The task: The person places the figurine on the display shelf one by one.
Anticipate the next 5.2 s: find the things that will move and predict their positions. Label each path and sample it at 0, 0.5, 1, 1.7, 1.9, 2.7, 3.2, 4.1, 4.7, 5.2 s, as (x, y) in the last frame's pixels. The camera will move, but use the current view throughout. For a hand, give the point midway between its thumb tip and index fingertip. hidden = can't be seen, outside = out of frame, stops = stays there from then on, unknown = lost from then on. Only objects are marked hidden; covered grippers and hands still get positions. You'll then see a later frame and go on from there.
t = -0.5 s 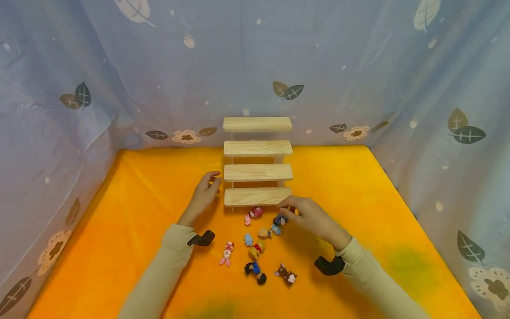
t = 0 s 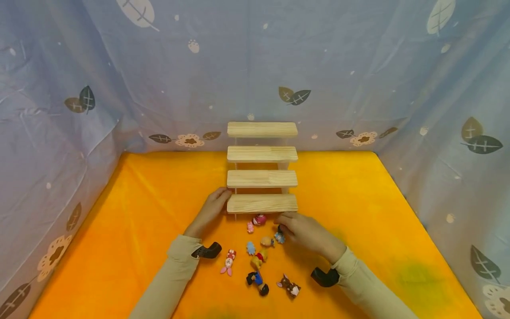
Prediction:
blue-gray donkey figurine: (285, 228) (286, 227) (289, 228) (285, 229) (281, 226) (282, 196) (286, 187) (288, 189) (288, 192) (287, 202)
right hand: (280, 229) (287, 231) (290, 232) (283, 232) (279, 230) (282, 197) (287, 186) (289, 188) (289, 191) (287, 198)

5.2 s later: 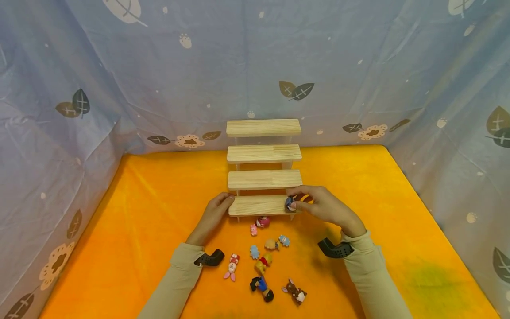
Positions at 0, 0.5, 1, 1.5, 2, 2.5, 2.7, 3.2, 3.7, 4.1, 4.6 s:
right hand: (291, 200) (291, 199) (292, 200) (293, 199) (295, 198) (303, 184) (301, 184) (274, 211) (258, 235) stops

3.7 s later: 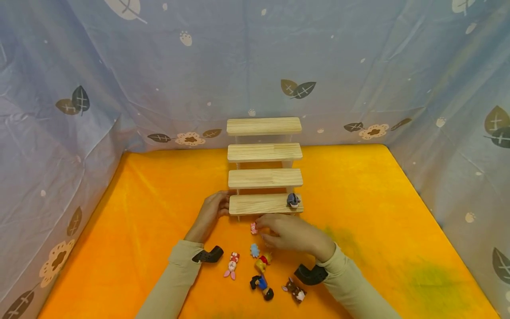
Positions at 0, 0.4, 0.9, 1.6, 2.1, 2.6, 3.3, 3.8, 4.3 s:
magenta and white bear figurine: (261, 221) (259, 222) (263, 227) (269, 232) (272, 235) (275, 237) (277, 238) (272, 237) (265, 237)
right hand: (258, 234) (261, 238) (261, 235) (265, 236) (273, 238) (276, 236) (280, 238) (275, 239) (262, 243)

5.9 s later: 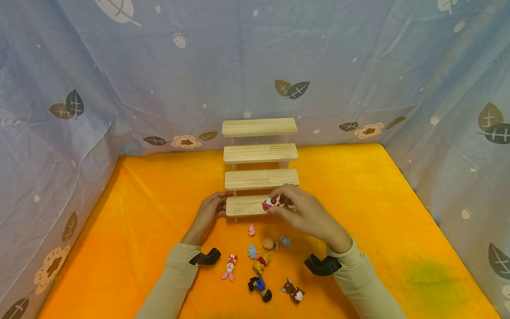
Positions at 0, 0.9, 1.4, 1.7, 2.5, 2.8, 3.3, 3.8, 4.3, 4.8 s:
magenta and white bear figurine: (270, 204) (275, 194) (275, 194) (274, 196) (273, 199) stops
right hand: (271, 207) (276, 197) (275, 196) (274, 198) (274, 201) (272, 202) (271, 202) (272, 201) stops

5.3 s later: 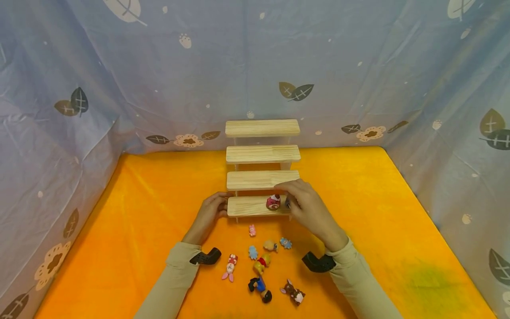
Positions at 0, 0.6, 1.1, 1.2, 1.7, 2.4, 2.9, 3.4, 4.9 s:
small pink pig figurine: (252, 231) (252, 231) (252, 231) (252, 231) (252, 231) hidden hidden (255, 238) (259, 206)
right hand: (281, 192) (260, 213) (249, 226) (247, 228) (248, 231) (249, 243) (254, 243) (253, 243) (256, 208)

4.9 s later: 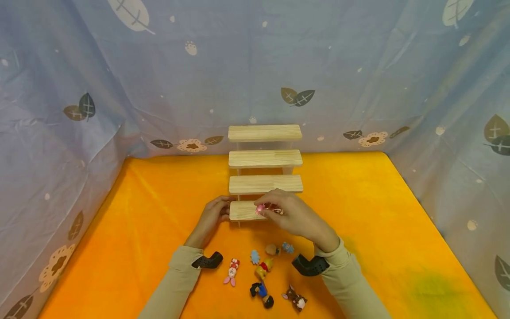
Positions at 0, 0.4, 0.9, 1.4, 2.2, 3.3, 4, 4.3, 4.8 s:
small pink pig figurine: (261, 209) (264, 199) (263, 197) (262, 199) (257, 204) (259, 206) stops
right hand: (258, 212) (262, 198) (261, 196) (260, 201) (257, 206) stops

